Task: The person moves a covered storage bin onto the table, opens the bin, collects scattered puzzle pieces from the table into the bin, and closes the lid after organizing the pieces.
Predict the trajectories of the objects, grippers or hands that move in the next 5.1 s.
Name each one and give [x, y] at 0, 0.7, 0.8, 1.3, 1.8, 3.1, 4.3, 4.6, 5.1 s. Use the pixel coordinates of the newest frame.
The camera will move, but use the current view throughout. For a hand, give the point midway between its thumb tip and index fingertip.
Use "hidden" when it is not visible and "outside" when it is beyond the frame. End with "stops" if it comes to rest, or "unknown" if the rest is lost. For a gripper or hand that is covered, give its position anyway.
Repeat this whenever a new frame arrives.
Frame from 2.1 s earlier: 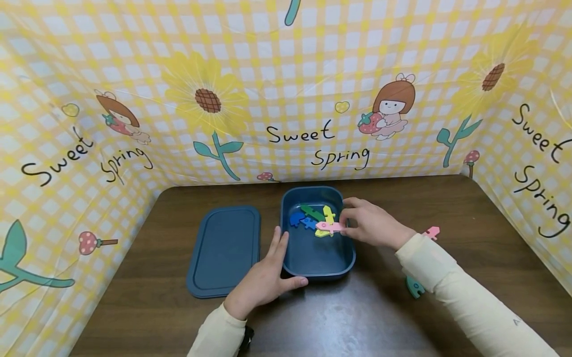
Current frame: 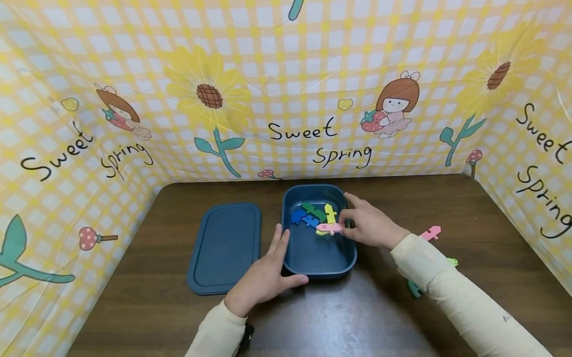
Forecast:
light pink puzzle piece: [330, 228] [327, 232] [330, 236] [327, 241] stops
darker pink puzzle piece: [431, 233] [431, 233] [431, 233] [431, 233] hidden [430, 232] [425, 228] [425, 227] [418, 219]
right hand: [331, 230] [328, 232] [328, 231] [333, 221] [374, 214] [421, 234] [422, 233] [423, 229] [415, 219]

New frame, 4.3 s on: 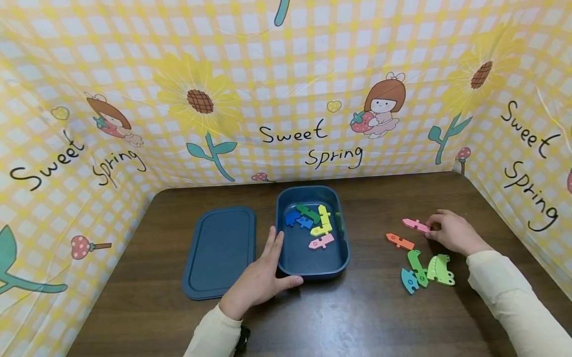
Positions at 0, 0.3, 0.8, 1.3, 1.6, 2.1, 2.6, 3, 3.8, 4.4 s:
darker pink puzzle piece: [416, 225] [416, 224] [409, 216] [396, 213] [389, 213] [371, 213] [351, 217] [341, 224] [333, 242] [331, 247]
right hand: [414, 231] [415, 227] [407, 217] [395, 213] [388, 213] [371, 214] [351, 216] [341, 223] [333, 240] [331, 245]

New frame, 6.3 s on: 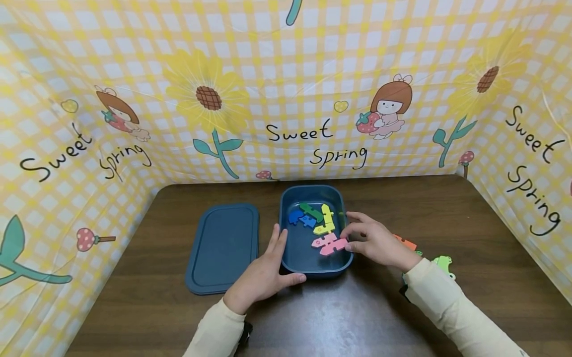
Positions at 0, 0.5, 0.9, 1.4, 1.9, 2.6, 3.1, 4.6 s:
orange puzzle piece: [406, 243] [406, 243] [406, 243] [406, 243] [403, 242] [401, 240] [403, 240] [372, 226]
right hand: [333, 242] [332, 237] [353, 227] [392, 232] [397, 246] [396, 242] [400, 244] [371, 231]

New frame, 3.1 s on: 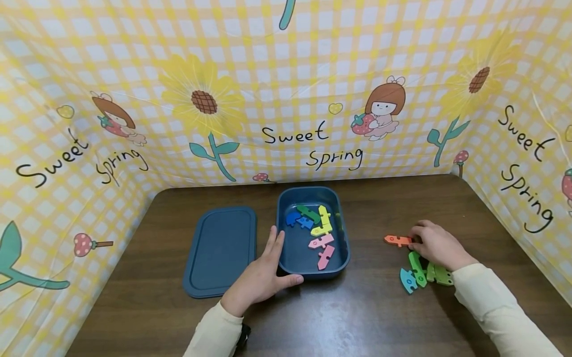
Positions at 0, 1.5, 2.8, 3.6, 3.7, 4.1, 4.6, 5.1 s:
orange puzzle piece: [399, 240] [367, 226] [325, 217] [306, 218] [304, 218] [301, 218] stops
right hand: [396, 243] [367, 231] [328, 221] [307, 218] [306, 218] [303, 219] [301, 220] [299, 222]

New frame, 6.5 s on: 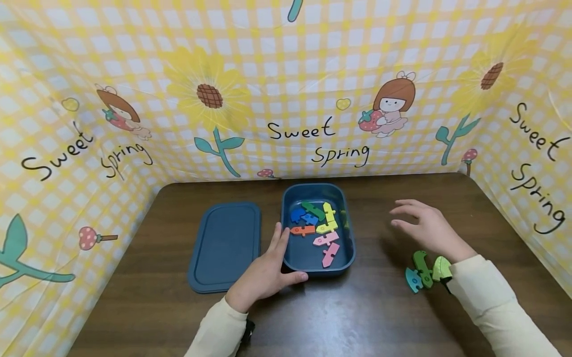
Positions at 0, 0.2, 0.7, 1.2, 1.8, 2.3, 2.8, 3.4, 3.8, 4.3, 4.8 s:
long green puzzle piece: [423, 269] [423, 269] [423, 269] [428, 269] [427, 262] [419, 258] [415, 253] [405, 240] [393, 235] [380, 230] [365, 227]
right hand: [379, 217] [392, 223] [411, 254] [420, 280] [421, 274] [413, 268] [410, 263] [403, 247] [392, 241] [380, 234] [366, 232]

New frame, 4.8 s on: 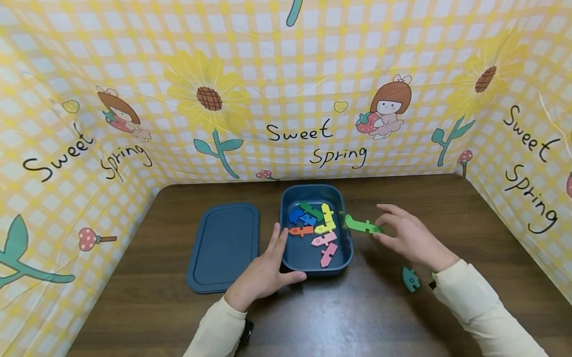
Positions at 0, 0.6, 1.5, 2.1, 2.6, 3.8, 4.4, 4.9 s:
long green puzzle piece: [362, 225] [343, 221] [319, 225] [311, 229] [307, 231] [303, 234] [302, 237] [304, 247]
right hand: [364, 232] [343, 228] [321, 228] [312, 232] [309, 234] [304, 235] [301, 235] [320, 222]

